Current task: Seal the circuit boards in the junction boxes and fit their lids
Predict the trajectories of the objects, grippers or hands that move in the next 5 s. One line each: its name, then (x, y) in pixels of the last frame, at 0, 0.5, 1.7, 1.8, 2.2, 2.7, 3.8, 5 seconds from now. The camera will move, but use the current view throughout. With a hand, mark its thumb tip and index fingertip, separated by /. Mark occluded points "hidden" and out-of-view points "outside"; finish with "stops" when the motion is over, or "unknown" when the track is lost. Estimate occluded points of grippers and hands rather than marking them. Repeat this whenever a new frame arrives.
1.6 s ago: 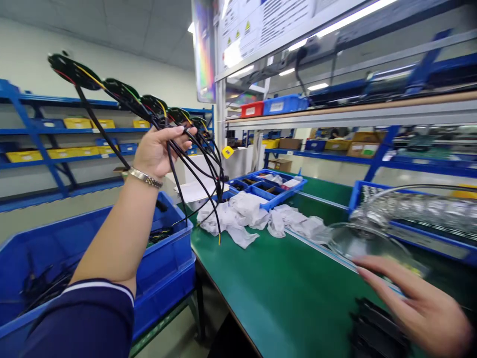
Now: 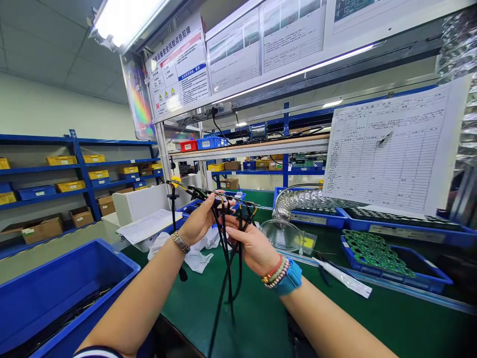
round green circuit board with black cables: (246, 207) hidden hidden hidden (227, 192) (254, 188) (306, 300) (313, 272)
round green circuit board with black cables: (230, 202) hidden hidden hidden (214, 197) (242, 190) (305, 318) (305, 318)
round green circuit board with black cables: (214, 197) hidden hidden hidden (201, 203) (231, 194) (305, 341) (305, 341)
round green circuit board with black cables: (197, 192) hidden hidden hidden (191, 210) (222, 200) outside outside
round green circuit board with black cables: (177, 185) hidden hidden hidden (176, 220) (215, 205) outside outside
left hand: (214, 193)/(225, 192) (185, 215)/(183, 209) (220, 232)/(215, 209) (195, 227)/(206, 209) (222, 218)/(251, 225) (269, 262)/(260, 239) (272, 301)/(270, 299) (280, 270)/(279, 279)
right hand: (227, 225)/(222, 215) (238, 217)/(236, 221) (228, 242)/(239, 245) (233, 231)/(247, 237) (231, 222)/(245, 229) (256, 209)/(271, 218) (339, 313)/(335, 307) (347, 291)/(335, 288)

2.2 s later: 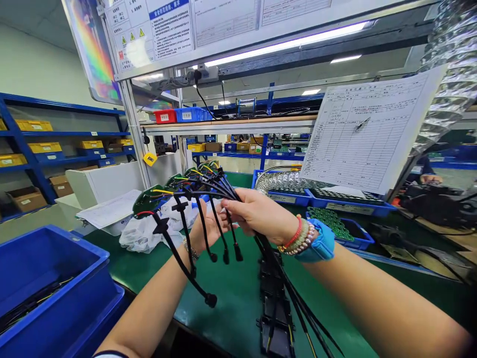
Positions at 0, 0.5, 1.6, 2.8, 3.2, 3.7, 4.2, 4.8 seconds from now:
round green circuit board with black cables: (211, 171) (240, 168) (276, 267) (285, 245) (278, 248) (273, 252) (272, 253) (275, 250)
round green circuit board with black cables: (196, 176) (227, 170) (276, 283) (276, 283) (276, 283) (276, 283) (276, 283) (275, 287)
round green circuit board with black cables: (181, 183) (216, 173) (276, 302) stops
round green circuit board with black cables: (168, 190) (206, 179) (274, 325) stops
round green circuit board with black cables: (148, 203) (198, 184) (274, 352) stops
left hand: (204, 200)/(234, 206) (250, 240)/(242, 219) (248, 271)/(245, 270) (258, 246)/(256, 254) (251, 239)/(248, 240) (253, 246)/(251, 248) (251, 247)/(251, 247) (249, 299)/(243, 304)
right hand: (217, 203)/(232, 211) (243, 189)/(258, 199) (302, 275)/(298, 270) (312, 258)/(302, 256) (312, 259)/(304, 256) (300, 258)/(294, 258) (385, 285)/(374, 280) (272, 296)/(274, 285)

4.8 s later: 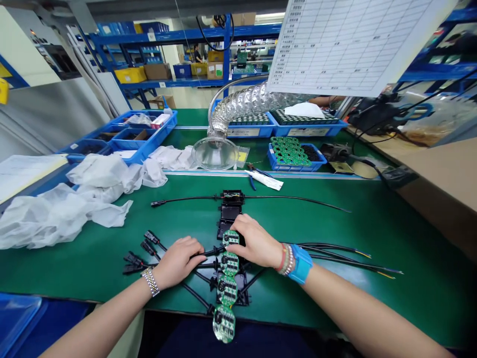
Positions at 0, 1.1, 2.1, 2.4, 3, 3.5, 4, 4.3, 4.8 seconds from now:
round green circuit board with black cables: (231, 240) (228, 224) (235, 208) stops
round green circuit board with black cables: (230, 264) (230, 264) (230, 264) (230, 264) (230, 261) (233, 227) stops
left hand: (205, 257)/(200, 261) (192, 243)/(194, 237) (199, 209)/(198, 209) (200, 210)/(201, 209) (198, 256)/(201, 258) (199, 226)/(197, 227) (215, 308)/(219, 276) (226, 316)/(223, 275) (207, 283)/(212, 265)
right hand: (228, 248)/(231, 235) (255, 238)/(250, 216) (273, 207)/(275, 209) (265, 210)/(267, 212) (256, 248)/(253, 245) (261, 224)/(260, 226) (236, 290)/(236, 272) (224, 304)/(228, 286) (242, 309)/(239, 267)

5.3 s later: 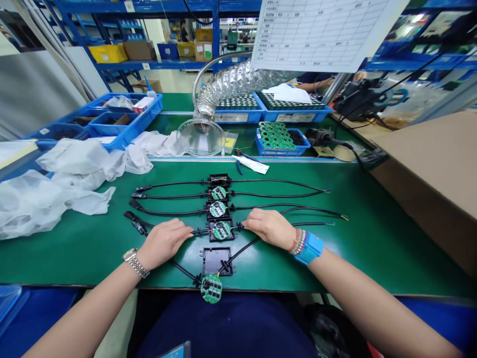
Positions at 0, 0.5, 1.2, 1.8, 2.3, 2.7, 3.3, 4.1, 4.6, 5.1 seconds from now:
round green circuit board with black cables: (211, 288) (212, 288) (219, 260) (224, 256) stops
white sealant tube: (253, 165) (253, 165) (253, 165) (253, 165) (253, 165) (253, 165) (253, 165) (253, 165) (253, 165) (244, 160)
left hand: (191, 236)/(193, 232) (178, 271)/(184, 269) (171, 264)/(174, 263) (174, 229)/(178, 219) (189, 183)/(190, 188) (190, 184)/(190, 187) (190, 185)/(190, 187) (194, 198)/(194, 199) (194, 197)/(194, 198) (203, 193)/(208, 187)
right hand: (247, 227)/(246, 230) (242, 260)/(237, 256) (258, 258)/(258, 263) (265, 224)/(257, 219) (251, 180)/(251, 184) (253, 175)/(251, 181) (295, 178)/(288, 179) (242, 195)/(240, 195) (243, 194)/(242, 195) (247, 163)/(246, 161)

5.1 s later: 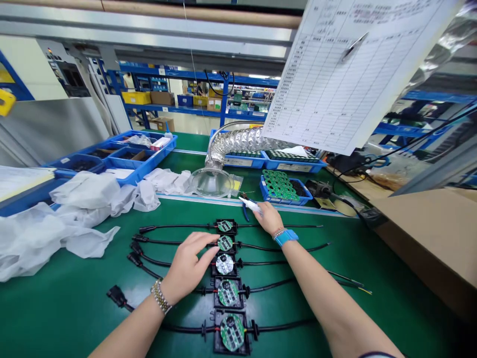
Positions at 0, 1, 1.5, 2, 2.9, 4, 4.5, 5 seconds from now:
white sealant tube: (252, 206) (209, 227) (193, 225) (233, 215) (237, 213) (238, 211) (228, 212) (231, 214)
left hand: (216, 247)/(221, 239) (186, 223)/(184, 223) (193, 234)/(192, 219) (200, 235)/(198, 218) (198, 233)/(202, 227) (198, 246)/(200, 246) stops
right hand: (255, 210)/(254, 207) (215, 206)/(217, 206) (209, 206)/(210, 219) (236, 201)/(235, 224) (231, 209)/(236, 219) (231, 208)/(231, 218) (222, 208)/(227, 218) (223, 211)/(228, 220)

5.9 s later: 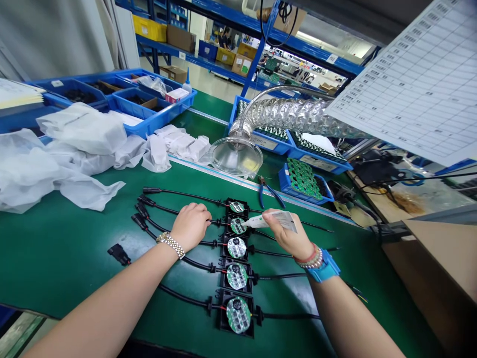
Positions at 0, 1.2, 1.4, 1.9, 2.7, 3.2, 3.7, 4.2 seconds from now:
white sealant tube: (271, 221) (263, 222) (256, 221) (262, 227) (279, 255) (274, 260) (282, 263) (261, 252)
left hand: (210, 221)/(209, 224) (210, 222)/(209, 224) (210, 222)/(209, 224) (210, 222)/(209, 224) (220, 254)/(218, 240) (218, 246)/(216, 243) stops
right hand: (264, 215)/(261, 221) (257, 217)/(253, 225) (252, 215)/(247, 224) (254, 221)/(253, 230) (270, 248)/(268, 257) (268, 256)/(264, 262) (272, 261)/(269, 265) (255, 249)/(254, 254)

